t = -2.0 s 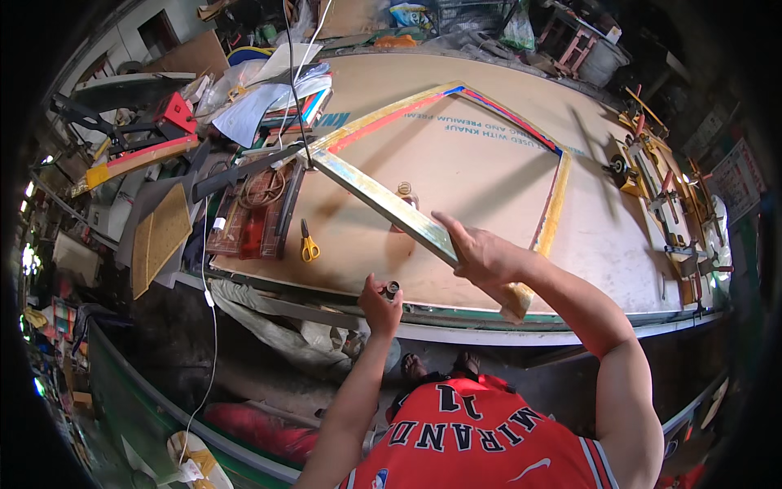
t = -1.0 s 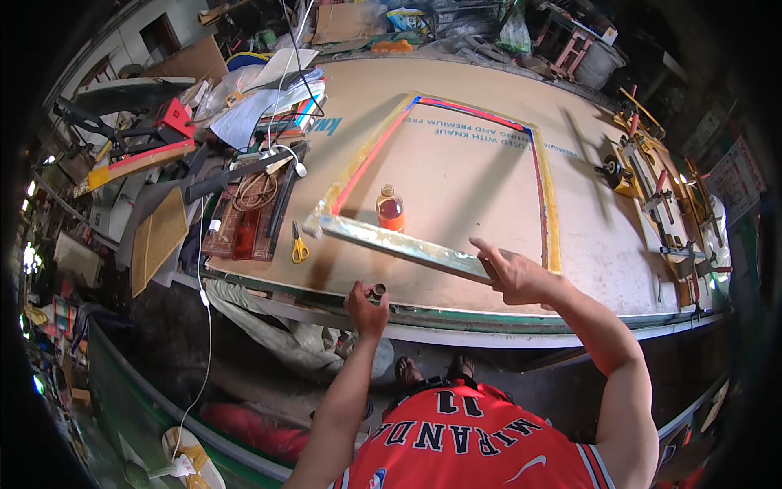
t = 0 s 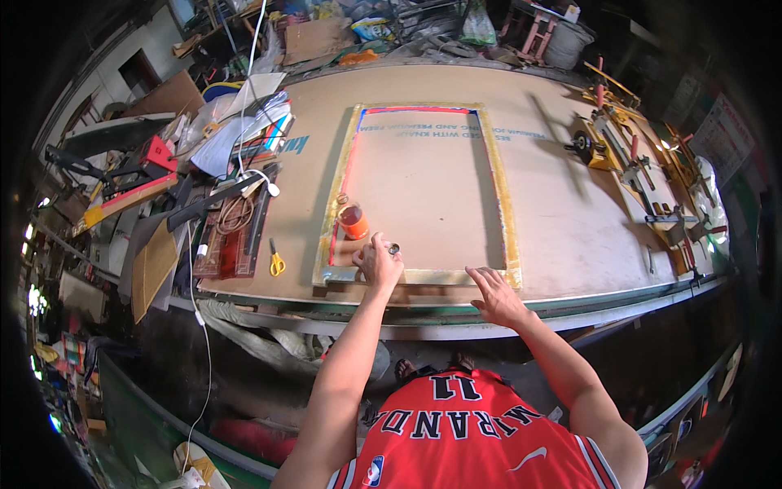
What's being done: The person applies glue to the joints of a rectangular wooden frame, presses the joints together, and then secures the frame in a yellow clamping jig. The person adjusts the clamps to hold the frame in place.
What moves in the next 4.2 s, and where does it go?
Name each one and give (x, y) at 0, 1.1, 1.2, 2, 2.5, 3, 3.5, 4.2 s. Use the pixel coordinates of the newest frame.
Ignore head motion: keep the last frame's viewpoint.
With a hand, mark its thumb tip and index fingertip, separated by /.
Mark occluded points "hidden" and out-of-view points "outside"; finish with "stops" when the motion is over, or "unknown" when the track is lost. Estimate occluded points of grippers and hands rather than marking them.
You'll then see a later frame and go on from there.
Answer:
glass glue bottle with orange label: (352, 219) (361, 220) (358, 221) (357, 215) (413, 217) (494, 216) (522, 230) (523, 244)
left hand: (396, 254)/(380, 233) (325, 363)/(304, 356) (319, 361)/(299, 355) (294, 342)/(287, 340) (328, 314)/(319, 309) (372, 309)/(367, 306) (432, 314)/(420, 303) (438, 314)/(419, 300)
right hand: (476, 304)/(470, 266) (361, 237)/(377, 197) (358, 238)/(375, 198) (358, 232)/(378, 191) (420, 240)/(430, 184) (494, 237)/(505, 181) (527, 241)/(520, 196) (530, 247)/(511, 212)

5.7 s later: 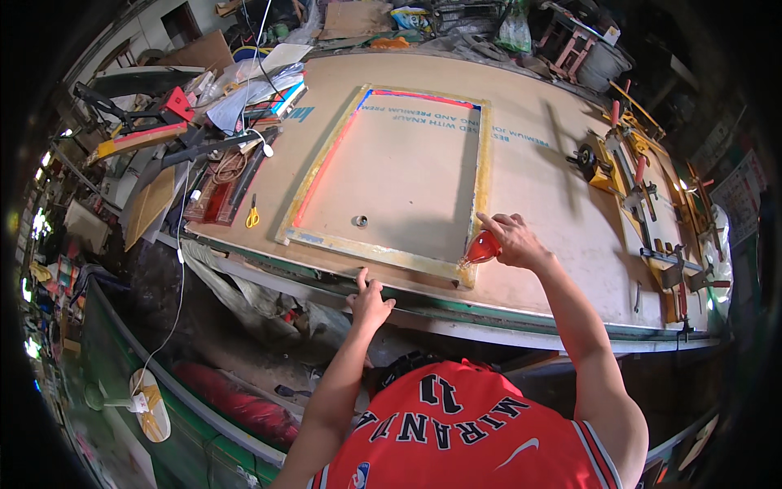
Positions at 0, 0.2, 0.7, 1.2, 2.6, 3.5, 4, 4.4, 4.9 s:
glass glue bottle with orange label: (481, 248) (484, 248) (483, 244) (483, 245) (401, 225) (350, 213) (327, 212) (316, 209) (317, 210)
left hand: (393, 302)/(380, 288) (394, 302)/(380, 288) (393, 297)/(379, 283) (393, 296)/(380, 283) (344, 291)/(336, 278) (308, 281)/(301, 269) (295, 283)/(288, 271) (295, 282)/(288, 269) (288, 279)/(281, 265)
right hand: (500, 248)/(478, 213) (501, 249)/(481, 213) (501, 245)/(480, 210) (501, 247)/(481, 210) (421, 223)/(396, 191) (369, 213)/(347, 180) (348, 216)/(324, 181) (337, 211)/(316, 176) (335, 216)/(321, 178)

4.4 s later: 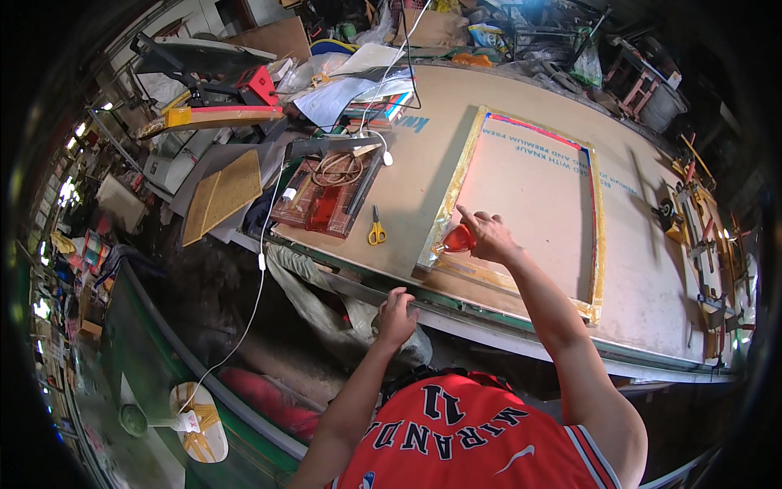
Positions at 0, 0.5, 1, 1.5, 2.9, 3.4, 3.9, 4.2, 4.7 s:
glass glue bottle with orange label: (457, 240) (453, 240) (459, 244) (466, 248) (477, 245) (482, 279) (478, 291) (477, 290) (451, 278)
left hand: (418, 313)/(412, 299) (412, 309)/(406, 294) (412, 305)/(407, 292) (409, 303)/(404, 292) (425, 303)/(419, 295) (491, 321)/(480, 289) (489, 318)/(479, 290) (487, 316)/(472, 289) (462, 307)/(444, 282)
right hand: (478, 245)/(461, 205) (473, 249)/(462, 208) (474, 253)/(468, 215) (484, 255)/(472, 221) (485, 268)/(494, 210) (475, 295)/(510, 246) (477, 296)/(496, 241) (474, 286)/(474, 253) (488, 280)/(492, 266)

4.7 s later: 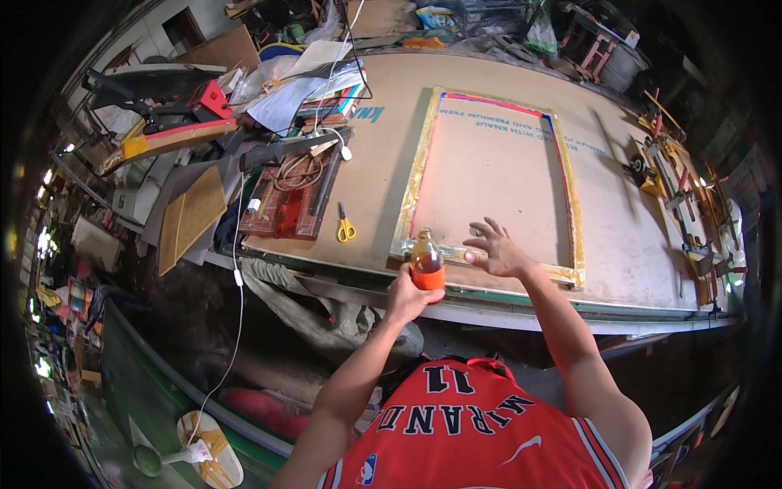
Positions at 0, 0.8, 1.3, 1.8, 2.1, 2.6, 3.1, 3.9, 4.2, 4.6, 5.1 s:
glass glue bottle with orange label: (426, 263) (458, 200) stops
left hand: (442, 291)/(421, 268) (469, 222)/(448, 198) (478, 242)/(466, 213) (511, 285)/(503, 262) (516, 294)/(507, 273) (516, 311)/(508, 293) (524, 319)/(521, 306) (523, 321)/(520, 310) (522, 320)/(518, 310) (520, 314)/(515, 305) (511, 314)/(506, 306)
right hand: (464, 259)/(467, 245) (520, 281)/(529, 257) (537, 278)/(543, 255) (569, 289)/(570, 260) (570, 295)/(568, 264) (573, 303)/(569, 270) (573, 302)/(569, 269) (563, 304)/(555, 273) (567, 306)/(556, 276) unknown

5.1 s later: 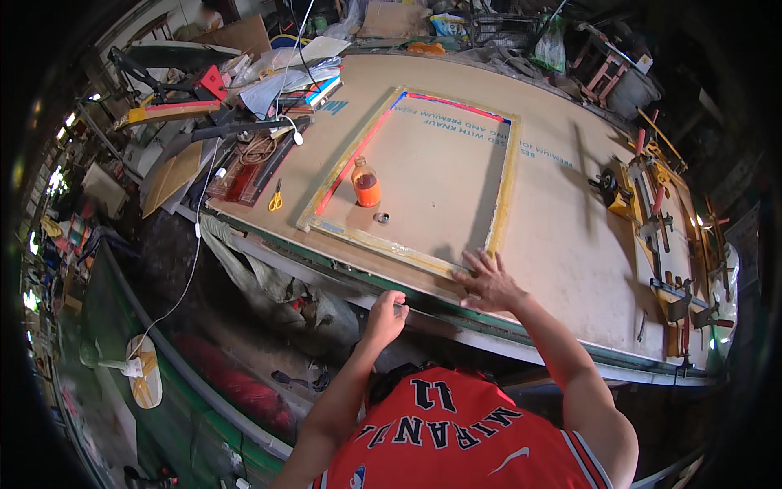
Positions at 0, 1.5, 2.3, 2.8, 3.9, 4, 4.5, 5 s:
left hand: (405, 307)/(401, 296) (400, 294)/(399, 288) (394, 293)/(392, 288) (390, 292)/(389, 288) (374, 285)/(373, 279) (370, 284)/(369, 278) (360, 279)/(360, 274) (359, 273)/(359, 268)
right hand: (461, 306)/(456, 273) (441, 300)/(432, 273) (428, 284)/(422, 255) (419, 284)/(413, 255) (403, 284)/(397, 256) (402, 270)/(402, 244) unknown

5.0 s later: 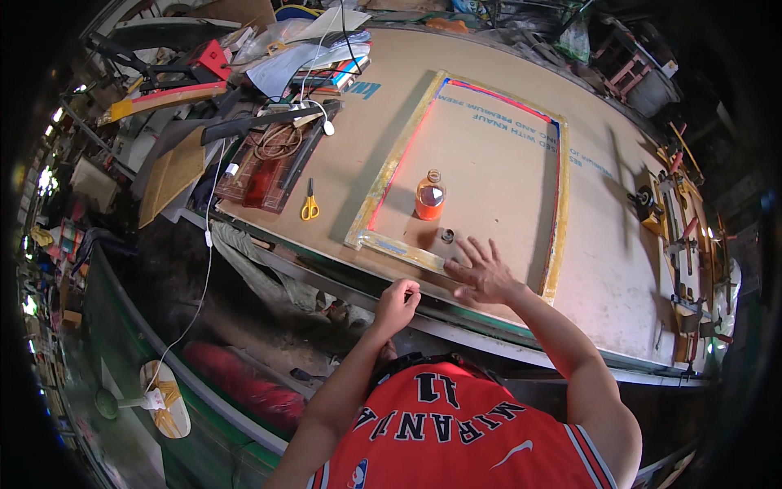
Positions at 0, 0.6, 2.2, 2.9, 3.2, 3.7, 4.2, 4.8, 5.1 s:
left hand: (417, 295)/(415, 288) (402, 289)/(400, 283) (383, 292)/(382, 285) (373, 284)/(372, 277) (364, 279)/(363, 271) (371, 258)/(342, 233) (371, 257)/(345, 235) stops
right hand: (455, 295)/(449, 263) (443, 291)/(439, 259) (419, 291)/(412, 260) unknown

